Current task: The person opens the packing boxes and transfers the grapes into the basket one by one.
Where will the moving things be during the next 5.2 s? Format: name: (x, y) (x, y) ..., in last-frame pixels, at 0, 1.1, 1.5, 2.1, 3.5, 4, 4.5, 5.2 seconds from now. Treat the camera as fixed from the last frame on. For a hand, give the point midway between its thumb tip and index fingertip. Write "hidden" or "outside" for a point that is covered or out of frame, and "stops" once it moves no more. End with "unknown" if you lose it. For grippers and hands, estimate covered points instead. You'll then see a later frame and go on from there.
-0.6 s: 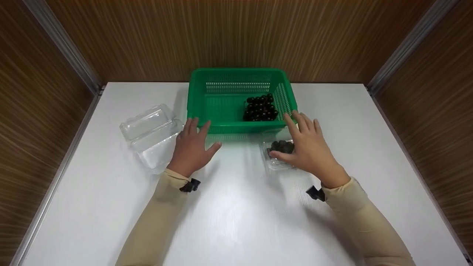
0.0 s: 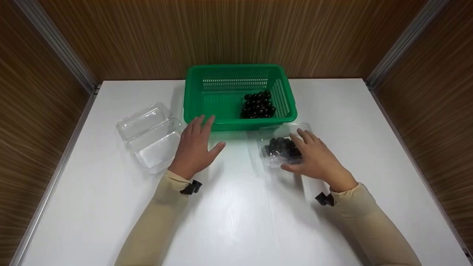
clear plastic clamshell box: (287, 148) (256, 157) (244, 159) (244, 159) (242, 158) (240, 156) (240, 155) (237, 153)
dark blue-black grape bunch: (285, 148) (253, 159) (242, 162) (243, 161) (240, 161) (238, 159) (237, 158) (235, 156)
left hand: (223, 128) (241, 148) (236, 155) (233, 159) (235, 155) (235, 154) stops
right hand: (289, 148) (263, 164) (254, 165) (257, 161) (257, 163) (258, 160) (256, 159) (258, 156)

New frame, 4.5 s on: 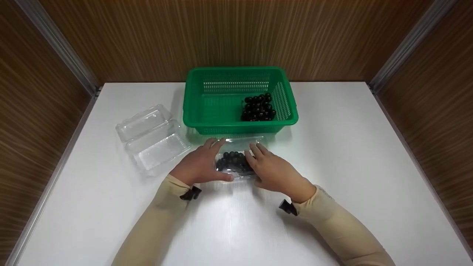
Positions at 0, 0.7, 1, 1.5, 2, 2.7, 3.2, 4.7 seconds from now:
right hand: (256, 163) (257, 160) (258, 161) (252, 166) (255, 165) (263, 165) (263, 166) (236, 173)

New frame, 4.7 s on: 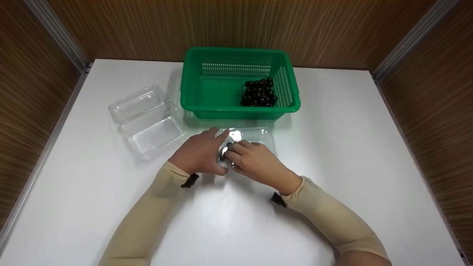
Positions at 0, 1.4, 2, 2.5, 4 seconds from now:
right hand: (235, 159) (238, 155) (241, 151) (239, 149) (262, 139)

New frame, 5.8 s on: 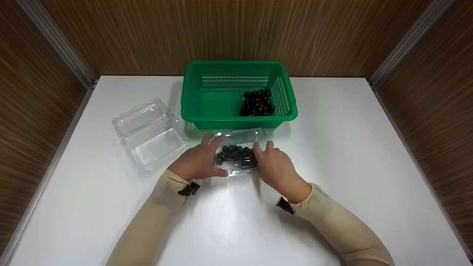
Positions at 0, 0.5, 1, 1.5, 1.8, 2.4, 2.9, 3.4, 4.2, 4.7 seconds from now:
clear plastic clamshell box: (239, 151) (238, 152) (237, 152) (236, 154) (235, 154) (236, 156) (242, 156) (249, 167) stops
dark blue-black grape bunch: (236, 155) (235, 155) (236, 155) (235, 156) (234, 156) (234, 160) (240, 173) (247, 189) stops
left hand: (232, 152) (230, 151) (229, 151) (228, 152) (228, 153) (223, 145) (215, 138) (219, 143) (241, 174) (239, 180)
right hand: (263, 150) (264, 149) (264, 150) (265, 151) (263, 153) (245, 154) (251, 171) (253, 178) (262, 169) (261, 181)

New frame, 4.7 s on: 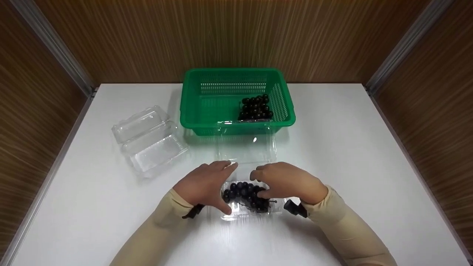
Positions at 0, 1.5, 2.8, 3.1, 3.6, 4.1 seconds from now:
dark blue-black grape bunch: (247, 195) (247, 195) (247, 196) (242, 191) (239, 185) (240, 184)
left hand: (238, 186) (238, 182) (236, 179) stops
right hand: (261, 187) (255, 190) (279, 190) (270, 197) (259, 183) (262, 177)

